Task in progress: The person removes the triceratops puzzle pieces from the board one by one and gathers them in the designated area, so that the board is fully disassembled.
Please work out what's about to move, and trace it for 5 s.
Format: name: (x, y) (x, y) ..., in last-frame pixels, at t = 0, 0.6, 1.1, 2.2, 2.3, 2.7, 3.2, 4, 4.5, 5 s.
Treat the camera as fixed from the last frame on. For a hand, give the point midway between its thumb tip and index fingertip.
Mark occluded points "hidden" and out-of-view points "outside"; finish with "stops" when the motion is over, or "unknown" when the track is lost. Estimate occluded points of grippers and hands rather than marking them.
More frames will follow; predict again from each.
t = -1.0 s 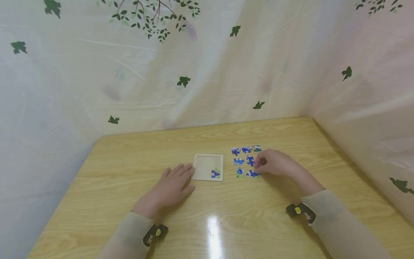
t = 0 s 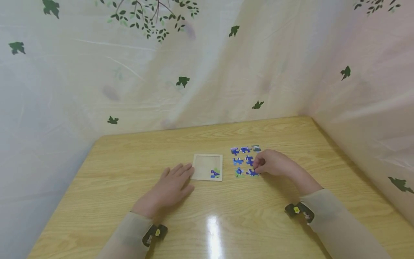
right hand: (255, 171) (256, 171) (247, 164) (217, 167) (216, 168) (215, 172) stops

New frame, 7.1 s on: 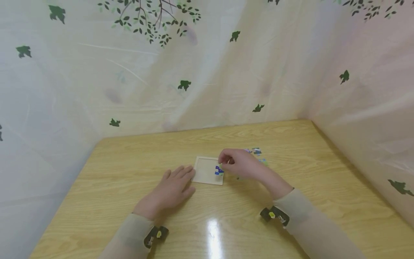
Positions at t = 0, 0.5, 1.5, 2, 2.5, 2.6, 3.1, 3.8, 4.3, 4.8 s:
blue and green jigsaw piece: (219, 170) (224, 166) (245, 161) (259, 162) (268, 170) (268, 172) (268, 173) stops
right hand: (222, 166) (226, 162) (246, 157) (260, 158) (267, 164) (267, 166) (266, 169) stops

